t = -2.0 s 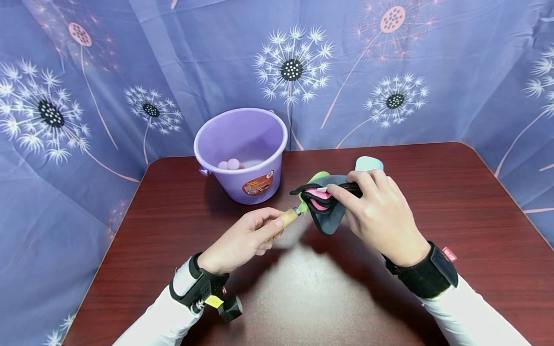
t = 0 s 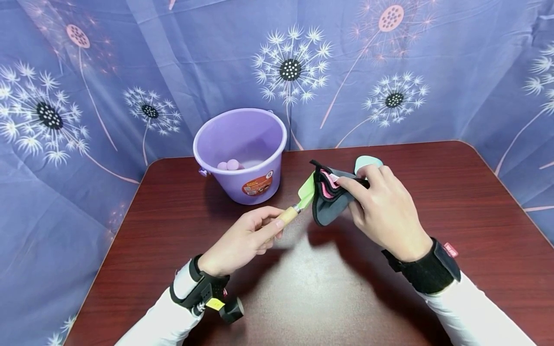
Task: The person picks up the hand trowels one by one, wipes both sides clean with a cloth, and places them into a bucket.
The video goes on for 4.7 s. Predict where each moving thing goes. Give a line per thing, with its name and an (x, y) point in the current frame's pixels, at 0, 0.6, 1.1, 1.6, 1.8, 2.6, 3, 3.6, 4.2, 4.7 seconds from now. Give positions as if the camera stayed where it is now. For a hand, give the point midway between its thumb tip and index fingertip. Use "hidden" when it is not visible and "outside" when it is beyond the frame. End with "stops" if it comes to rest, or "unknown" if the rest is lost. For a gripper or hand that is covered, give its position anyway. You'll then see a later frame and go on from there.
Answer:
green trowel with wooden handle: (299, 205) (300, 206) (300, 206) (302, 208) (302, 208) (301, 203) (296, 200) (292, 195) (282, 183) (261, 158)
gray and pink folded cloth: (334, 193) (328, 199) (330, 200) (342, 189) (344, 187) (345, 185) (335, 192) (325, 203) (324, 215) (334, 219)
left hand: (291, 222) (291, 224) (290, 224) (291, 225) (292, 225) (290, 222) (288, 219) (282, 219) (272, 207) (251, 176)
right hand: (350, 186) (341, 193) (340, 195) (357, 179) (360, 177) (365, 179) (352, 187) (337, 197) (336, 210) (350, 213)

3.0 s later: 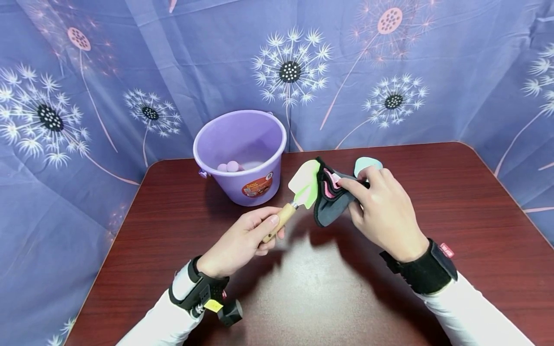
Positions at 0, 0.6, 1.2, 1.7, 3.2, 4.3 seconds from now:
green trowel with wooden handle: (296, 201) (292, 196) (282, 184) (261, 159) (232, 161) (235, 168)
gray and pink folded cloth: (335, 193) (325, 204) (324, 216) (334, 221) (343, 227) (349, 225)
left hand: (287, 221) (282, 220) (272, 208) (251, 178) (220, 156) (229, 121)
right hand: (352, 188) (337, 198) (336, 212) (349, 214) (358, 222) (366, 221)

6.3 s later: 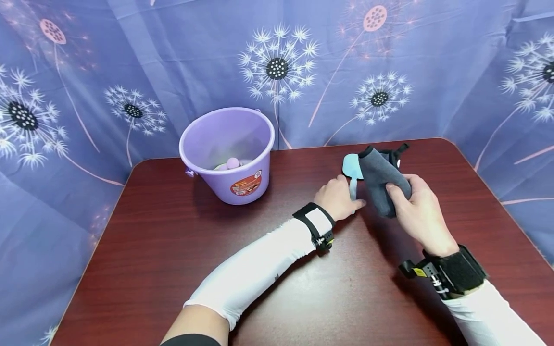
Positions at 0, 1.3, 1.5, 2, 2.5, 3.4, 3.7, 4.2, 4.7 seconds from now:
light blue trowel with white handle: (353, 181) (338, 170) (333, 167) (316, 172) (280, 180) (273, 212) (275, 209) (275, 202) (275, 196)
gray and pink folded cloth: (383, 179) (381, 177) (381, 173) (372, 164) (340, 176) (302, 202) (308, 197) (320, 185) (318, 188)
left hand: (357, 195) (329, 180) (323, 178) (300, 185) (262, 193) (257, 218) (256, 218) (257, 214) (257, 210)
right hand: (397, 182) (394, 179) (394, 177) (391, 169) (369, 170) (317, 194) (324, 187) (340, 178) (337, 185)

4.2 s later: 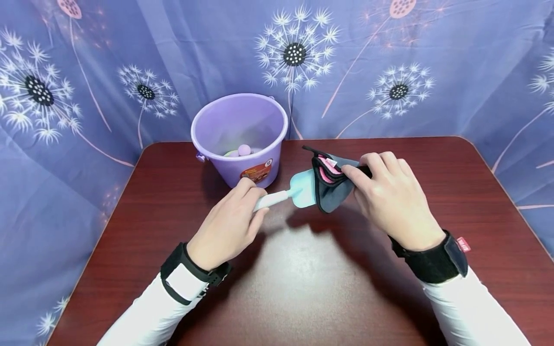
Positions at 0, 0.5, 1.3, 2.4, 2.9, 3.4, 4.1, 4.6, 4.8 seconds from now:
gray and pink folded cloth: (335, 179) (332, 182) (321, 195) (325, 192) (333, 186) (335, 184) (322, 195) (319, 200) (319, 201)
right hand: (356, 172) (353, 179) (338, 191) (344, 184) (353, 178) (351, 180) (341, 192) (337, 197) (335, 196)

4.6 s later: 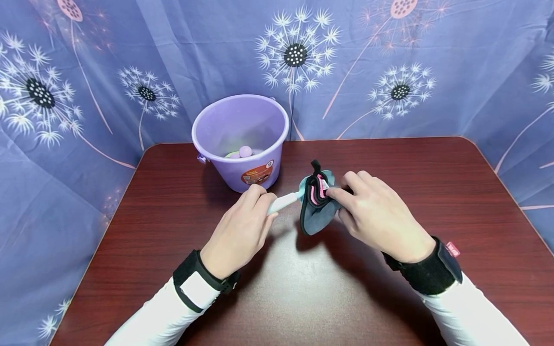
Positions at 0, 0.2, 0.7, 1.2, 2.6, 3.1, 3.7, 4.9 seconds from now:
gray and pink folded cloth: (320, 201) (320, 202) (317, 203) (323, 198) (336, 190) (322, 194) (311, 202) (329, 191)
right hand: (338, 198) (337, 197) (332, 198) (339, 191) (351, 184) (338, 198) (327, 206) (344, 182)

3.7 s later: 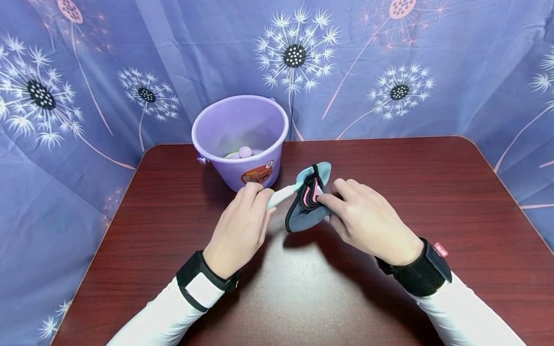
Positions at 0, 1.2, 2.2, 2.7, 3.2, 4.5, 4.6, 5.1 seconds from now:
gray and pink folded cloth: (311, 202) (328, 190) (335, 178) (323, 187) (318, 191) (331, 185) (334, 182) (345, 171)
left hand: (275, 200) (280, 205) (272, 197) (273, 202) (278, 207) (284, 214) stops
right hand: (326, 206) (344, 182) (355, 176) (340, 186) (334, 189) (349, 175) (352, 173) (366, 166)

